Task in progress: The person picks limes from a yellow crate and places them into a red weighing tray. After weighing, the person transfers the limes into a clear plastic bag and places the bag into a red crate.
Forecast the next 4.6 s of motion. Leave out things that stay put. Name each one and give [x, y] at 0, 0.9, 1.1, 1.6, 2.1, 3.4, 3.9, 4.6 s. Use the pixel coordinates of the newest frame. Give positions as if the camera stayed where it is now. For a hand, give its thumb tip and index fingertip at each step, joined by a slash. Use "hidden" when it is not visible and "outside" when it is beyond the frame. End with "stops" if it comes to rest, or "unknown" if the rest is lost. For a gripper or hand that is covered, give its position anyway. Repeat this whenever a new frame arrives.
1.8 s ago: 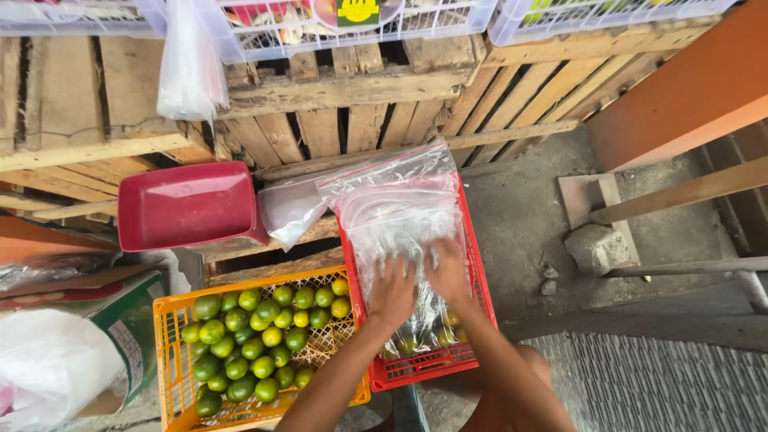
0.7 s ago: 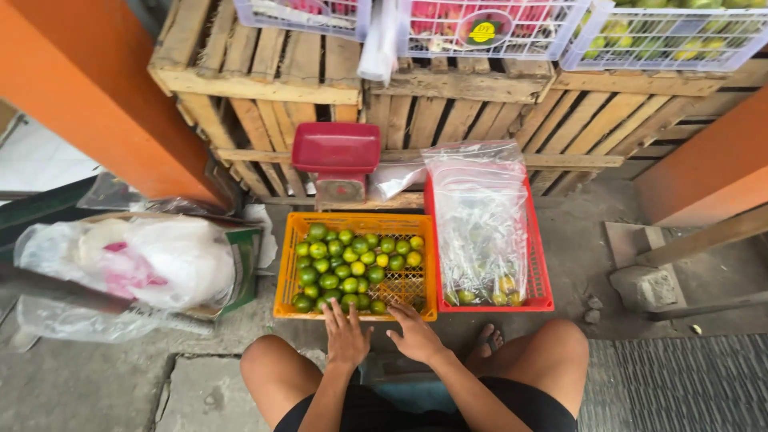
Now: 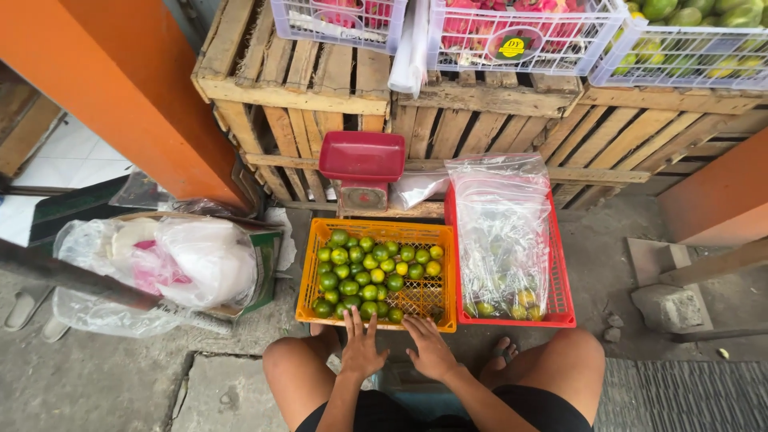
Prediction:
yellow-green lime: [433, 268] [433, 268] [433, 268] [433, 268] [433, 268] [385, 216] [345, 150] [345, 150]
right hand: [405, 349]/[400, 319] [410, 348]/[401, 321] [410, 347]/[401, 321] [408, 347]/[400, 322] [402, 285]/[408, 269] [393, 234]/[394, 231] [390, 165]/[386, 150] [403, 320]/[407, 305]

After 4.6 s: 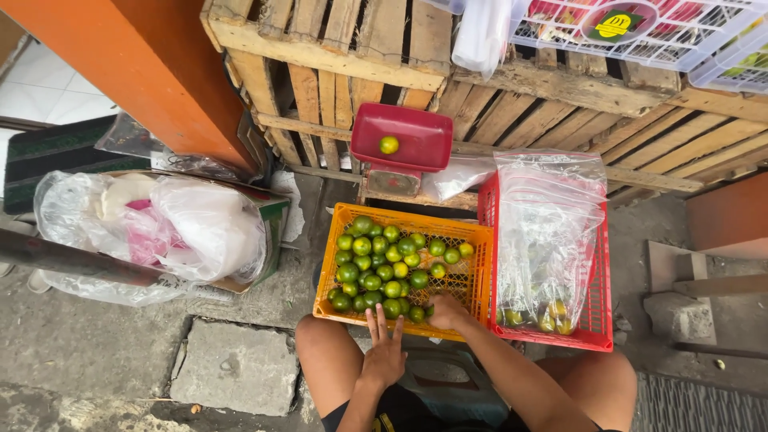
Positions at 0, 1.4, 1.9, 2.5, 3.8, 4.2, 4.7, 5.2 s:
dark green lime: [431, 312] [392, 134] stops
yellow lime: [466, 250] hidden hidden [444, 141] [425, 157] stops
light green lime: [452, 256] [452, 256] [452, 256] [452, 256] [445, 256] [442, 152] [419, 137] [419, 137]
right hand: [425, 322]/[427, 305] [455, 271]/[453, 251] [467, 278]/[459, 258] [435, 155]/[442, 135] [443, 268]/[438, 253] [431, 162]/[442, 143] [454, 160]/[447, 154] [439, 281]/[435, 245]

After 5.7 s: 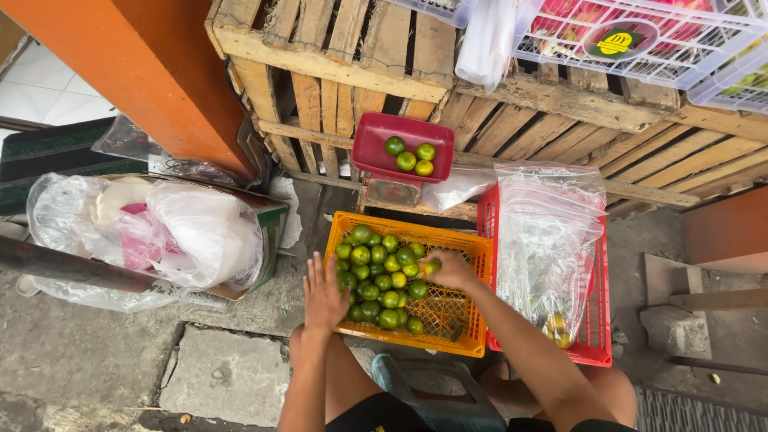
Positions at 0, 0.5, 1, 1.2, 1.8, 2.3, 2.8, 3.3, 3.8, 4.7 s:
small yellow lime: [430, 268] [408, 160] [380, 158] stops
green and yellow lime: [434, 257] [434, 257] [429, 282] [432, 280] [422, 148] [414, 137] stops
right hand: [431, 274]/[427, 259] [408, 161]/[405, 145] [430, 292]/[425, 272] [436, 296]/[426, 281] [429, 158]/[436, 142] [437, 169]/[439, 156] [404, 176]/[404, 162] [409, 176]/[407, 163] [409, 176]/[407, 163] [431, 185]/[424, 170]

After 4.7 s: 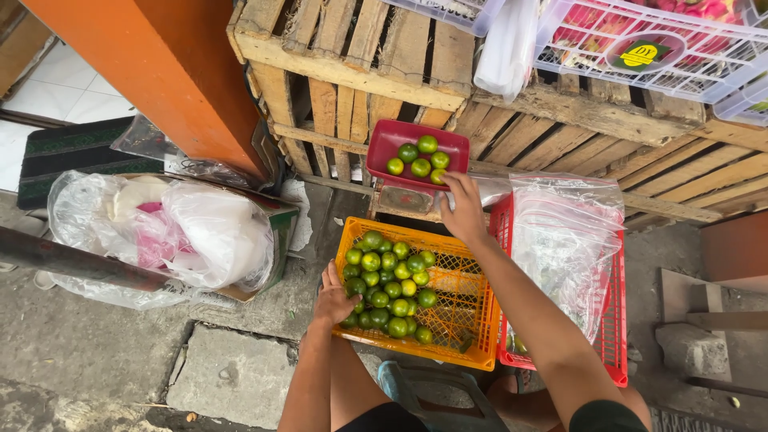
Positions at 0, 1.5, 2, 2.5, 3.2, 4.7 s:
right hand: [444, 193]/[438, 178] [428, 157]/[428, 137] [404, 155]/[419, 139] [426, 149]/[419, 140] [424, 158]/[422, 148] [424, 158]/[420, 149]

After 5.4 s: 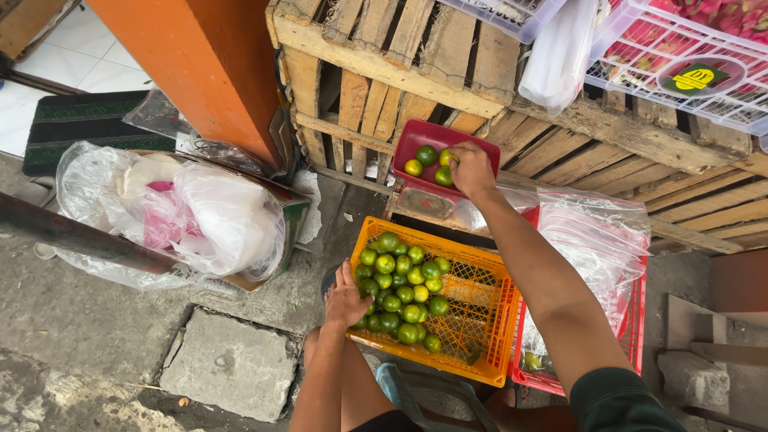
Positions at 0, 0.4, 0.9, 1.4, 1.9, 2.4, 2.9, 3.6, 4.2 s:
large green lime: [389, 241] [389, 241] [389, 241] [389, 241] [389, 241] [385, 241] [451, 158] [438, 161] [427, 163]
right hand: [452, 161]/[447, 152] [448, 165]/[446, 157] [450, 165]/[446, 154] [426, 285]/[419, 268] [414, 276]/[410, 262] [395, 259]/[379, 249] [462, 162]/[466, 136] [417, 168]/[406, 162] [420, 168]/[425, 158]

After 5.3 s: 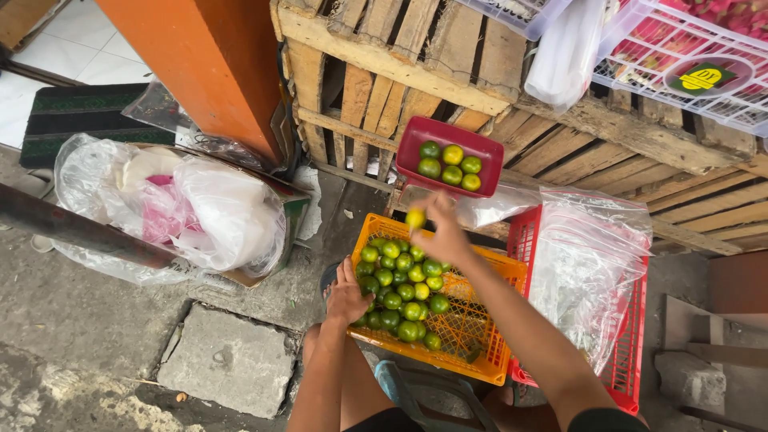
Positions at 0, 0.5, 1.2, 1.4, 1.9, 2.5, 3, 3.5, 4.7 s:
empty clear plastic bag: [494, 205] [494, 205] [494, 205] [494, 205] [494, 205] [494, 205] [529, 184] [527, 195] hidden
right hand: [413, 233]/[415, 212] [437, 194]/[435, 179] [434, 176]/[429, 166] [435, 176]/[429, 165] [440, 173]/[434, 162] [478, 211]/[490, 198] [476, 217]/[482, 212] [494, 216]/[493, 216] [621, 254]/[619, 249]

